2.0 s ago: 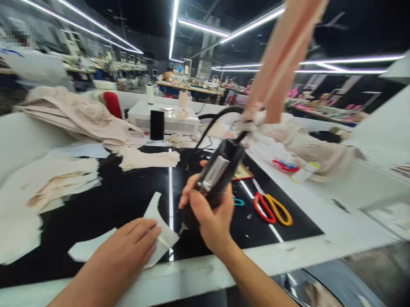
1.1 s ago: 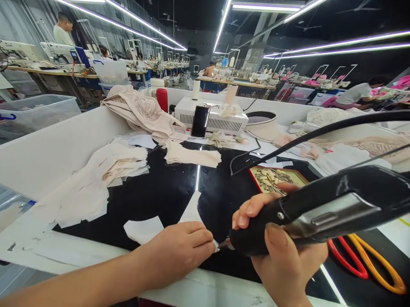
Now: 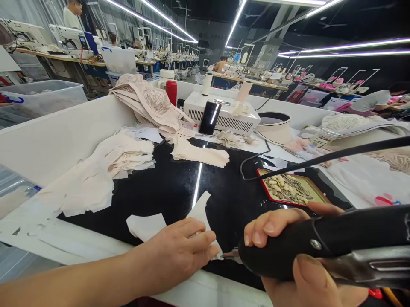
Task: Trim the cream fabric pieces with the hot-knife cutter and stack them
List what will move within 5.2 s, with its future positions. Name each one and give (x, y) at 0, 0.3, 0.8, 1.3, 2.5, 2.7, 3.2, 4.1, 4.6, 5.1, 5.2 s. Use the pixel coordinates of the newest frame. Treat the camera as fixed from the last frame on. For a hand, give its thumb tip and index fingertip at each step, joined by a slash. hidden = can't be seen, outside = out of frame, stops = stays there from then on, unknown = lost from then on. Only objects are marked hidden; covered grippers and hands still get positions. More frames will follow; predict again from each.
black hot-knife cutter: (333, 247) (331, 248) (328, 246) (327, 219) (322, 209) (320, 210) (310, 198) (308, 196) (309, 199) (307, 202) (307, 202)
cream fabric piece: (183, 229) (182, 229) (183, 230) (184, 230) (188, 241) (187, 241) (188, 242) (200, 257) stops
left hand: (205, 247)/(215, 247) (207, 248)/(216, 249) (204, 251)/(216, 251) (205, 249)/(216, 250) (203, 259)/(213, 242) (199, 255)/(212, 241) (202, 257)/(214, 242) (205, 256)/(212, 238) (187, 215)/(205, 224) (181, 220)/(200, 229) (180, 221)/(200, 231)
right hand: (299, 242)/(311, 209) (298, 244)/(311, 209) (298, 245)/(310, 207) (281, 215)/(299, 190) (267, 208)/(283, 186) (268, 210)/(286, 188) (257, 196)/(275, 177) (253, 194)/(272, 176) (257, 199)/(275, 180) stops

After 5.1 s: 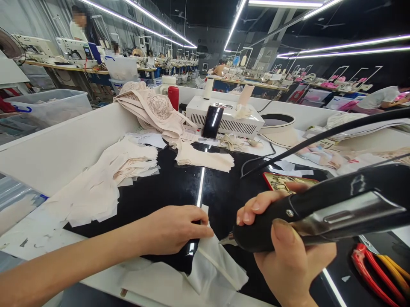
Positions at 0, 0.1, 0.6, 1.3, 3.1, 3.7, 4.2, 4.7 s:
black hot-knife cutter: (324, 211) (324, 211) (321, 213) (300, 202) hidden hidden hidden hidden
cream fabric piece: (208, 269) (208, 269) (207, 270) (207, 269) (201, 212) (184, 222) (203, 140) (200, 156)
left hand: (188, 228)/(208, 238) (187, 229)/(208, 240) (181, 234)/(206, 243) (179, 235)/(206, 244) (221, 238)/(217, 228) (177, 201)/(174, 196) (190, 140)/(186, 142) (185, 159)/(183, 158)
right hand: (270, 210)/(289, 187) (270, 210)/(289, 188) (269, 214)/(287, 191) (253, 200)/(275, 180) unknown

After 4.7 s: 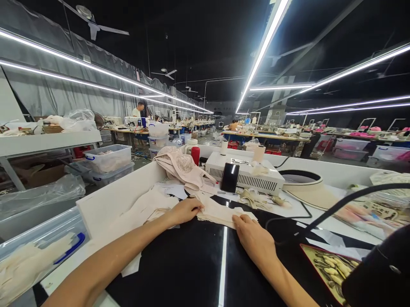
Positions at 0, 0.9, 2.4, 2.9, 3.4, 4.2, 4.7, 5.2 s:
black hot-knife cutter: (384, 273) (384, 273) (384, 273) (384, 273) (356, 275) (263, 228) (259, 226) (262, 222)
cream fabric piece: (151, 209) (137, 227) (200, 297) outside outside outside outside outside
left hand: (206, 212)/(204, 211) (154, 203)/(151, 200) (219, 261)/(210, 273) (233, 298)/(236, 305) outside outside outside outside
right hand: (241, 223)/(235, 223) (231, 245)/(220, 237) outside unknown

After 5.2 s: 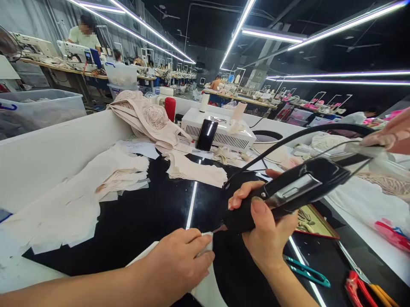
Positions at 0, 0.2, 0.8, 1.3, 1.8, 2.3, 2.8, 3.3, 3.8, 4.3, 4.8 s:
black hot-knife cutter: (286, 192) (287, 191) (287, 193) (283, 194) (303, 193) (371, 260) (384, 266) hidden outside outside outside
cream fabric piece: (193, 269) (193, 269) (192, 269) (192, 269) (194, 267) (173, 240) (170, 239) stops
left hand: (210, 262)/(210, 255) (209, 262)/(210, 255) (204, 267)/(207, 256) (207, 259)/(209, 254) (197, 252)/(205, 250) (207, 262)/(210, 273) (223, 278)/(215, 291) (216, 271)/(216, 279) (221, 275)/(211, 289) (221, 275)/(211, 287) (222, 277)/(214, 286)
right hand: (249, 193)/(267, 173) (249, 193)/(265, 178) (249, 190)/(267, 172) (248, 193)/(264, 175) (261, 195)/(277, 177) (309, 254)/(316, 215) (300, 254)/(310, 219) (318, 260)/(317, 228) (317, 258)/(320, 245) (324, 260)/(320, 225) (322, 263)/(324, 225)

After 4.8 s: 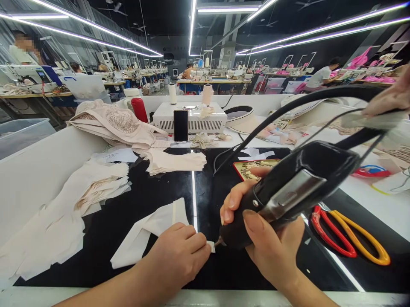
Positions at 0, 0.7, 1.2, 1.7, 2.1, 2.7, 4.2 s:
black hot-knife cutter: (290, 192) (287, 199) (270, 200) (242, 183) (246, 189) (244, 200) (265, 164)
cream fabric piece: (158, 228) (164, 225) (166, 229) (165, 230) (166, 230) (165, 230) (187, 232)
left hand: (206, 246)/(203, 257) (193, 240)/(197, 246) (192, 240)/(195, 247) (190, 239)/(192, 250) (190, 240)/(191, 250) (190, 239)/(192, 250) (173, 248)/(180, 254)
right hand: (241, 204)/(252, 175) (237, 215)/(251, 180) (237, 210)/(247, 178) (208, 192)/(225, 169) (217, 192)/(233, 168) (218, 207)/(233, 176) (230, 171)/(244, 154)

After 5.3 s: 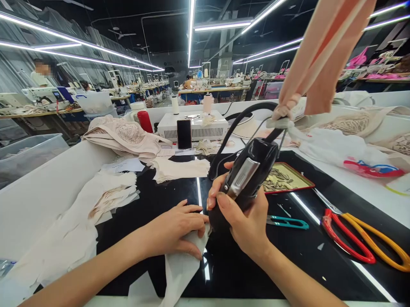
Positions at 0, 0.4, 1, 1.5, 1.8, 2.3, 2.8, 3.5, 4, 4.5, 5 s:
black hot-knife cutter: (243, 183) (233, 184) (242, 182) (243, 187) (245, 195) (246, 195) (246, 190) (238, 189) (248, 191) (257, 193) (231, 187)
left hand: (200, 252)/(200, 241) (199, 259)/(203, 239) (203, 255)/(198, 244) (201, 257)/(204, 243) (198, 261)/(206, 242) (199, 261)/(209, 241) (186, 250)/(186, 250) (177, 257)/(188, 261) (169, 243)/(186, 249) (179, 228)/(188, 231) (179, 234)/(188, 234)
right hand: (212, 190)/(226, 178) (201, 197)/(215, 185) (210, 191)/(224, 177) (208, 199)/(224, 181) (205, 207)/(221, 182) (208, 206)/(223, 181) (209, 203)/(225, 179) (204, 201)/(218, 179) (214, 201)/(227, 176) (224, 207)/(233, 184) (209, 193)/(223, 171)

